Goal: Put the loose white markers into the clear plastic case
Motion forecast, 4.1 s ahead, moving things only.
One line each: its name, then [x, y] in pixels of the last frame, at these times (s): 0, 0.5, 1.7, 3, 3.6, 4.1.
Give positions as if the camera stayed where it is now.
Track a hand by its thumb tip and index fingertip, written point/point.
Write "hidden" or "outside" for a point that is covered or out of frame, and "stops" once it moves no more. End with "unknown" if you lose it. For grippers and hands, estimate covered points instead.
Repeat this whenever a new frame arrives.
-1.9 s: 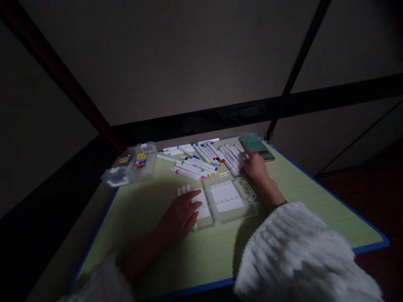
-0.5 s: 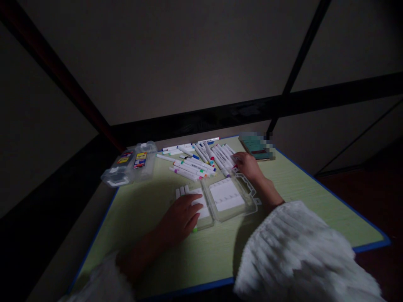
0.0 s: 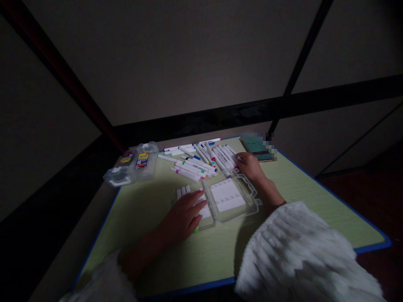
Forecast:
left hand: [199, 216]/[207, 204] [201, 224]/[211, 207] [200, 223]/[211, 206] [197, 212]/[204, 202] [168, 175]/[172, 171] [173, 178]/[181, 174]
right hand: [239, 161]/[234, 157] [239, 162]/[234, 158] [197, 193]/[192, 185] [196, 192]/[193, 187] [209, 181]/[206, 179] [207, 183]/[204, 180]

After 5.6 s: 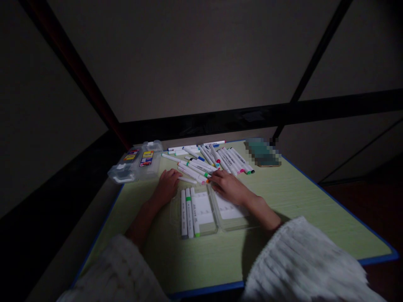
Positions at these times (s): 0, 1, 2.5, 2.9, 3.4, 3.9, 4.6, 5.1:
white marker with purple band: [188, 180] [194, 178] [199, 177] [199, 178] [196, 179] stops
left hand: [178, 180]/[182, 178] [183, 179]/[186, 173] [186, 183]/[188, 179] [185, 182]/[187, 179] stops
right hand: [213, 186]/[209, 182] [207, 185]/[203, 174] [214, 177]/[213, 176] [214, 177]/[213, 178] [211, 182]/[211, 182] [210, 185]/[210, 184] [209, 188]/[209, 185] [208, 188]/[208, 186]

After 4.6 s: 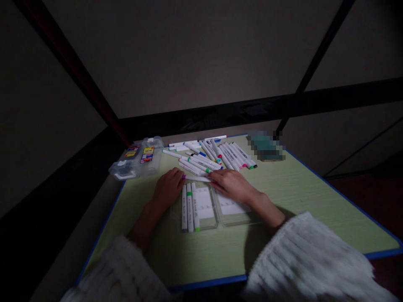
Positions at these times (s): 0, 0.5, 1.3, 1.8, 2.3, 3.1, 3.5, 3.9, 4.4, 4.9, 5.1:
left hand: [184, 178]/[184, 179] [183, 177]/[184, 178] [181, 174]/[179, 168] [182, 175]/[182, 170] [181, 178]/[183, 173] stops
right hand: [210, 183]/[210, 181] [209, 184]/[209, 181] [208, 184]/[209, 183] [207, 188]/[205, 185] [206, 189]/[207, 189] stops

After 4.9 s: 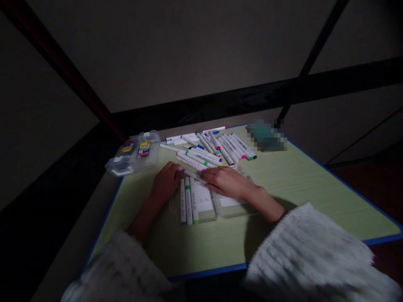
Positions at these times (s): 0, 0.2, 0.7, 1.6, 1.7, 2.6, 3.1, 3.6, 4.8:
white marker with purple band: [193, 174] [193, 175] [193, 175] [191, 173] [190, 173] [193, 187] [195, 190] [196, 192] [196, 194]
left hand: [177, 172]/[182, 169] [177, 173]/[182, 168] [177, 172]/[182, 168] [176, 169]/[183, 163] [176, 169]/[182, 162] [187, 174]/[193, 166] [189, 178]/[198, 170] [194, 177]/[197, 170] [193, 177]/[198, 171]
right hand: [205, 185]/[204, 183] [205, 185]/[204, 183] [206, 185]/[204, 183] [204, 188]/[200, 184] [203, 188]/[200, 184] [193, 212]/[199, 204] [193, 217]/[199, 208] [195, 220]/[199, 211] [195, 222]/[200, 213]

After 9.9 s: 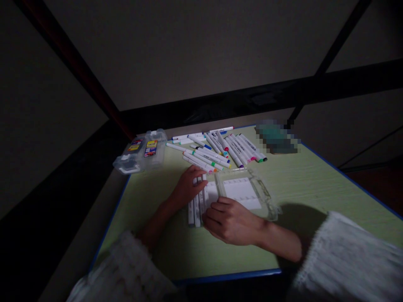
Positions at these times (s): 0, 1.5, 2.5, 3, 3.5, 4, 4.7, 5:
open clear plastic marker case: [222, 198] [222, 198] [222, 198] [222, 198] [222, 200] [222, 207] [220, 211] [220, 211]
white marker with purple band: [206, 198] [206, 199] [206, 200] [208, 204] [207, 204] [206, 210] stops
left hand: [205, 181]/[208, 176] [205, 183]/[207, 178] [204, 183]/[207, 180] [203, 183]/[207, 181] [204, 184]/[207, 182] [203, 186]/[206, 183] [193, 174]/[197, 169] [194, 174]/[199, 171]
right hand: [205, 224]/[210, 224] [210, 225]/[210, 224] [211, 225]/[209, 221] [217, 198]/[220, 198] [229, 176]/[232, 179] [230, 176]/[233, 178] [224, 180]/[226, 181] [223, 182]/[224, 182]

